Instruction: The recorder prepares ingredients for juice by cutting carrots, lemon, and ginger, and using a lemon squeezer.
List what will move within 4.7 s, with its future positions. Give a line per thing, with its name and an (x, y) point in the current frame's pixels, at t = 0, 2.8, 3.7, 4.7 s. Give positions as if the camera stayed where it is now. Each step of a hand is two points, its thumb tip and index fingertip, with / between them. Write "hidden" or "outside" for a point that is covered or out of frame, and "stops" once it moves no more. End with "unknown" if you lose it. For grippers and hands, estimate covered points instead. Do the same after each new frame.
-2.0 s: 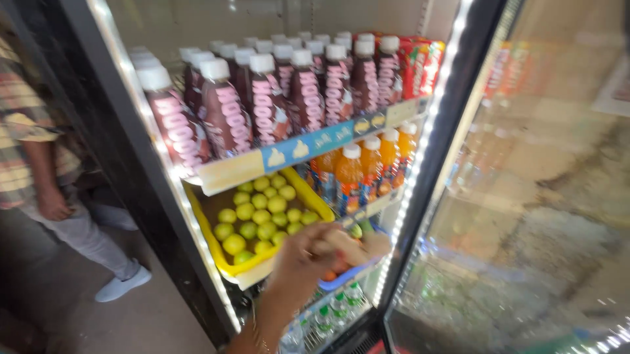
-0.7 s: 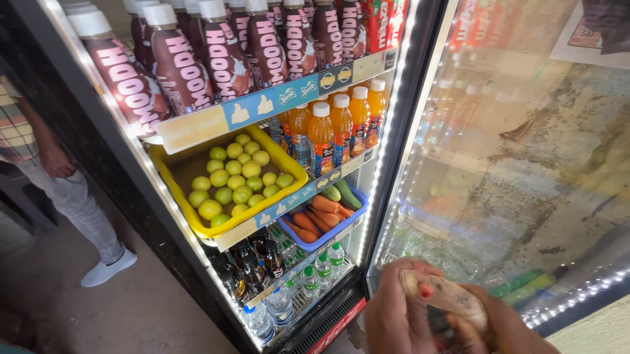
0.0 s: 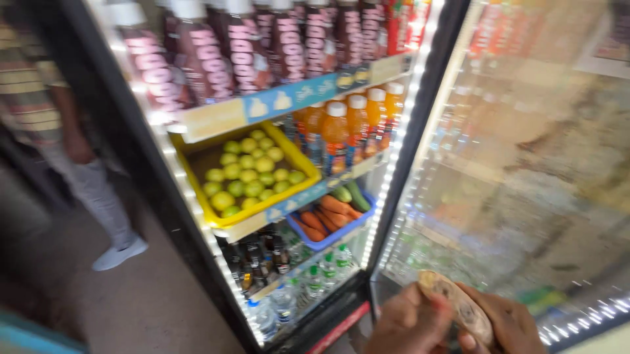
large knobbly ginger root: (457, 307) hidden (37, 298) outside
left hand: (424, 283)/(440, 291) outside outside outside

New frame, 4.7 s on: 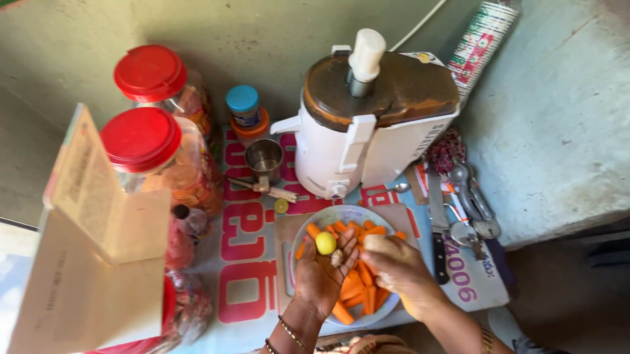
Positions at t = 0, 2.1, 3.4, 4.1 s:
large knobbly ginger root: (382, 250) hidden (444, 252) (375, 253)
small piece of ginger: (337, 258) hidden (368, 215) hidden
whole yellow lemon: (326, 243) outside (366, 241) (348, 249)
left hand: (306, 238)/(340, 230) outside (353, 208)/(378, 209) (346, 219)/(350, 218)

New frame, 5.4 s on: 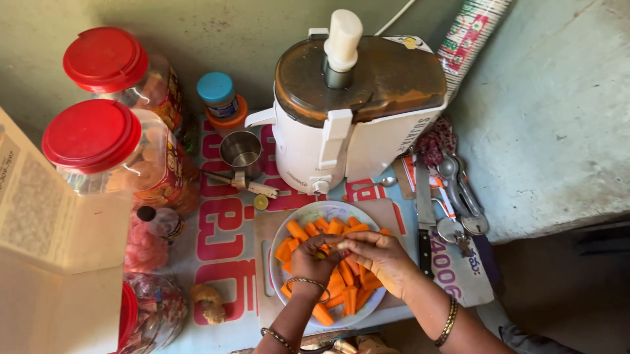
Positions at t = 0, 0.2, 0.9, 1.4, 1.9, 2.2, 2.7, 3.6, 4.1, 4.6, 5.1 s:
small piece of ginger: (340, 246) (358, 239) (275, 263) (342, 264) (355, 241) (362, 228) (353, 226) (359, 226) stops
plate of cut carrots: (330, 264) (330, 264) (328, 264) (282, 264) stops
black-handled kitchen knife: (424, 221) (424, 221) (424, 221) (424, 221) (426, 245) (427, 247) (435, 265) (414, 269) (404, 267) (402, 266) (395, 259)
left hand: (342, 249)/(336, 240) (329, 240)/(333, 237) (285, 263)/(280, 258) (350, 270)/(338, 257) (371, 237)/(355, 227) (357, 256)/(348, 237) (348, 232)/(347, 221) (361, 229)/(358, 226) stops
right hand: (355, 243)/(348, 237) (368, 240)/(361, 235) (377, 275)/(378, 257) (385, 244)/(397, 230) (409, 288)/(427, 249) (419, 292)/(435, 259) (435, 297)/(436, 292) (421, 305)/(422, 288) (416, 306)/(421, 294) (413, 304)/(422, 299) (405, 296)/(416, 295)

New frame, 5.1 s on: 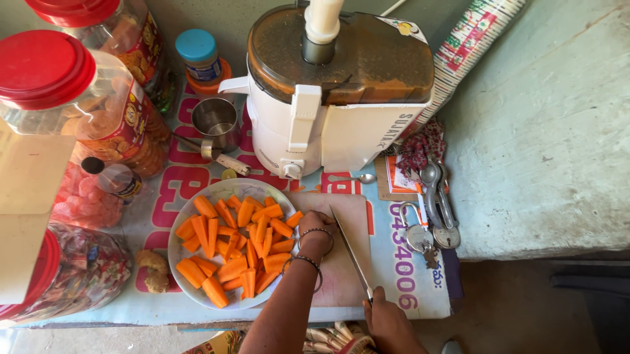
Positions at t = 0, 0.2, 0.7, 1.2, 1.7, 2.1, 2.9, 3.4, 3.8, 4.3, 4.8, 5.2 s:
black-handled kitchen knife: (355, 262) (355, 260) (363, 268) (356, 267) (355, 265) (353, 265) (375, 280) (367, 268) stops
right hand: (365, 300)/(377, 301) (365, 299)/(376, 298) (374, 309)/(384, 305) (369, 308)/(379, 305) (368, 306)/(379, 305) (363, 304)/(375, 305) (391, 331)/(399, 317) (381, 311)/(391, 307) (380, 311)/(390, 307) stops

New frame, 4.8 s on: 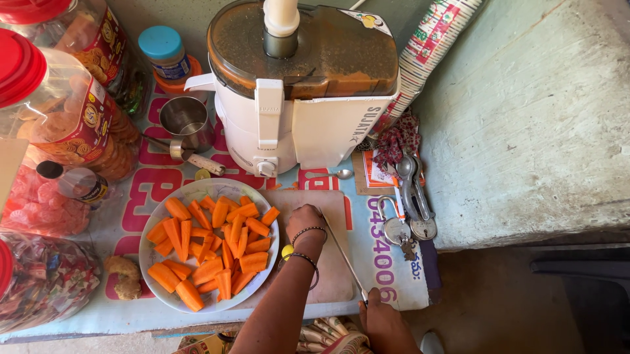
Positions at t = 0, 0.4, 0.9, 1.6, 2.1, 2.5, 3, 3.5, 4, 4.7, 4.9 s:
whole yellow lemon: (287, 252) (287, 252) (287, 252) (287, 252) (287, 252) (287, 252) (288, 252) (289, 253) (290, 257) (303, 237) (302, 236)
black-handled kitchen knife: (348, 264) (346, 263) (343, 258) (345, 257) (356, 277) (360, 274) (359, 273) (367, 235) (377, 244) (349, 263) (349, 264)
left hand: (318, 216)/(314, 216) (313, 215)/(312, 215) (309, 212)/(310, 212) (312, 212)/(311, 212) (312, 215)/(312, 213) (335, 229)/(333, 222) (314, 228)/(314, 222) (285, 266)/(288, 249) (293, 261)/(290, 242) (309, 242)/(301, 226) (306, 240)/(299, 225)
right hand: (361, 302)/(374, 301) (359, 302)/(371, 303) (354, 300)/(366, 301) (354, 294)/(364, 296) (372, 320)/(382, 316) (387, 316)/(391, 307) (385, 319)/(394, 297) (379, 283)/(390, 258) (382, 283)/(396, 271) (373, 306)/(383, 298) (374, 306)/(382, 300)

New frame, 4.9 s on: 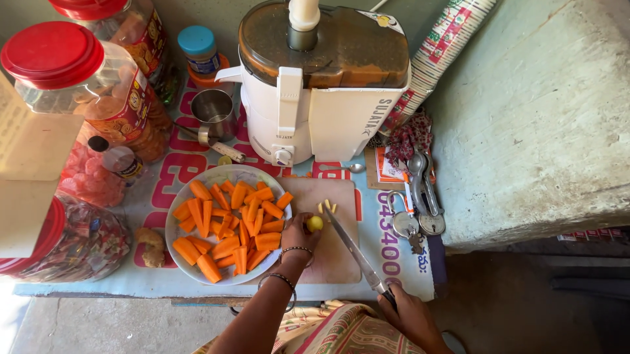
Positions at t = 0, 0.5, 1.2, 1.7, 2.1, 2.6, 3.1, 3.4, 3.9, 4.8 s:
black-handled kitchen knife: (358, 257) (355, 263) (353, 262) (353, 262) (352, 260) (351, 259) (352, 260) (350, 259) (348, 256) (330, 242)
right hand: (380, 298)/(389, 293) (376, 301)/(387, 298) (376, 300)/(387, 294) (376, 302)/(386, 293) (374, 301)/(385, 291) (375, 299)/(388, 291) (373, 300)/(386, 291) (371, 299)/(385, 291) (370, 295)/(382, 288) (350, 276)/(362, 275)

